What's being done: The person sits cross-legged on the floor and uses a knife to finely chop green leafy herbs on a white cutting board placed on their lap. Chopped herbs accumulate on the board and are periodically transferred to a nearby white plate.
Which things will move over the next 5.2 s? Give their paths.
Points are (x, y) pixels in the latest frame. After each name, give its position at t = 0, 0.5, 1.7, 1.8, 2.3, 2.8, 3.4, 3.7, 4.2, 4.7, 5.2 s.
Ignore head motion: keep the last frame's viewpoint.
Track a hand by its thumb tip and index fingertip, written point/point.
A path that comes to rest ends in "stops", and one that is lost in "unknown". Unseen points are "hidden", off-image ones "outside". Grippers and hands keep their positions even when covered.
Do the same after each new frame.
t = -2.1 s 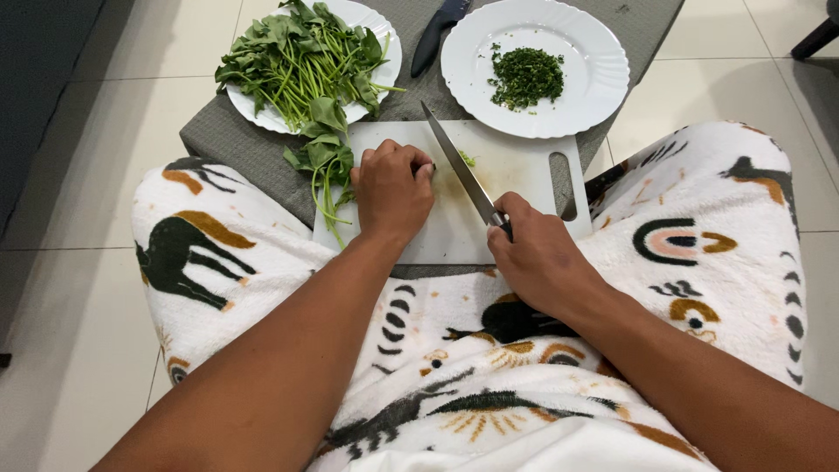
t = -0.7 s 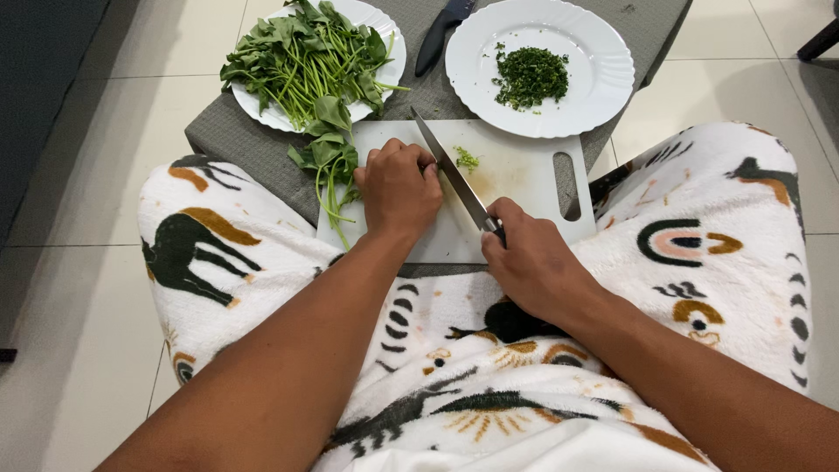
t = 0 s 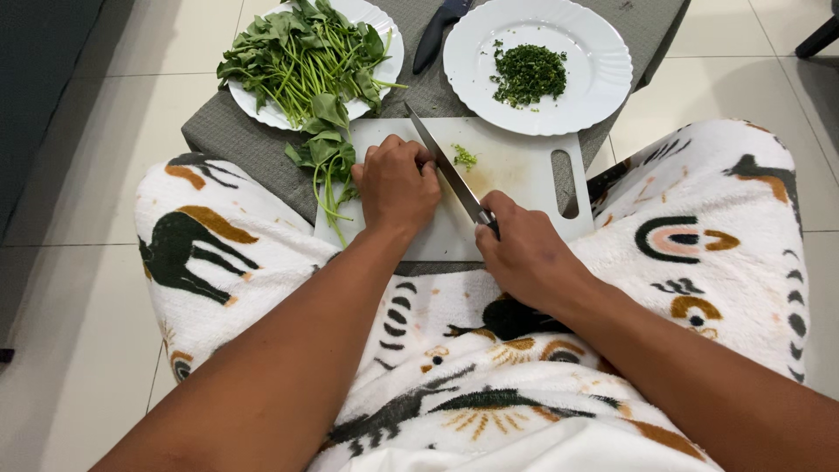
steel kitchen knife with black handle: (454, 180) (455, 176) (454, 176) (453, 179) (450, 176) (454, 181) (455, 177) (472, 176) (455, 177) (456, 178) (449, 171)

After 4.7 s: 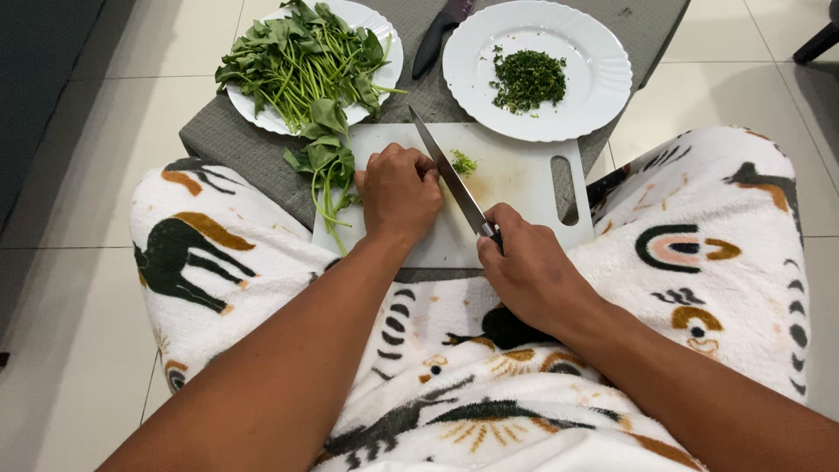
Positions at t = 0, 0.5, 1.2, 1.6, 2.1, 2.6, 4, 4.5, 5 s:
right hand: (483, 241)/(486, 234) (472, 228)/(478, 221) (481, 239)/(486, 230) (481, 237)/(484, 233) (477, 234)/(482, 226) (480, 239)/(484, 231) (470, 225)/(473, 228) (478, 234)/(482, 226) (469, 231)/(476, 229)

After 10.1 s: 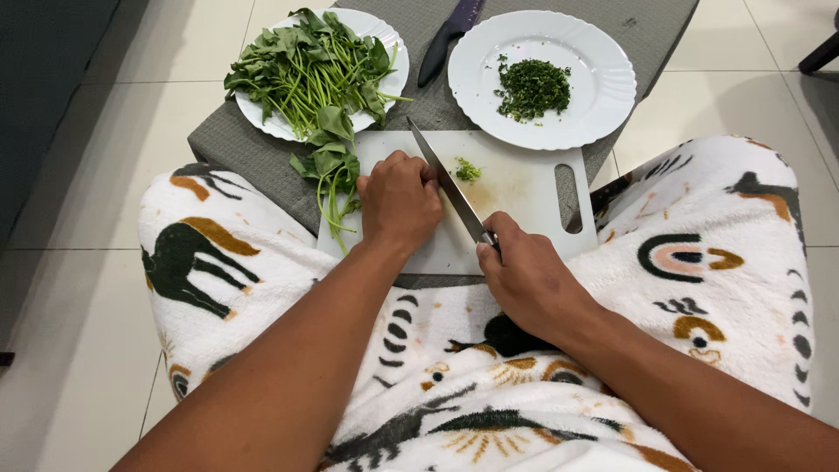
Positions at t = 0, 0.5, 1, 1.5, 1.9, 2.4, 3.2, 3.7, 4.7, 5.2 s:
right hand: (484, 247)/(488, 245) (475, 244)/(481, 244) (479, 249)/(483, 245) (474, 245)/(479, 245) (481, 248)/(484, 247) (471, 238)/(478, 235) (472, 242)/(489, 240) (471, 240)/(485, 231) (484, 238)/(492, 232) (472, 236)/(483, 228)

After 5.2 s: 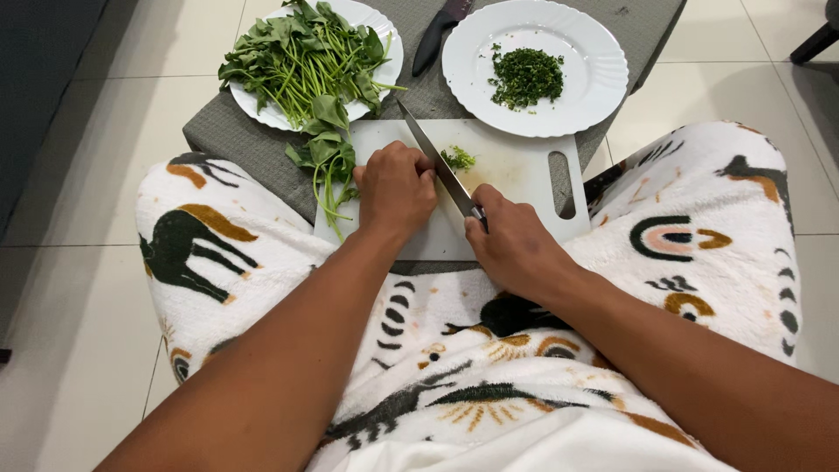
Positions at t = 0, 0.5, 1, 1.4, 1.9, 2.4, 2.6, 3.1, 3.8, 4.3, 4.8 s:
right hand: (467, 221)/(477, 214) (479, 223)/(487, 219) (473, 224)/(483, 217) (475, 226)/(485, 220) (476, 232)/(487, 229) (473, 228)/(483, 221) (477, 231)/(486, 228) (471, 227)/(482, 224) (478, 234)/(486, 231) (474, 227)/(483, 224) (477, 233)/(486, 230)

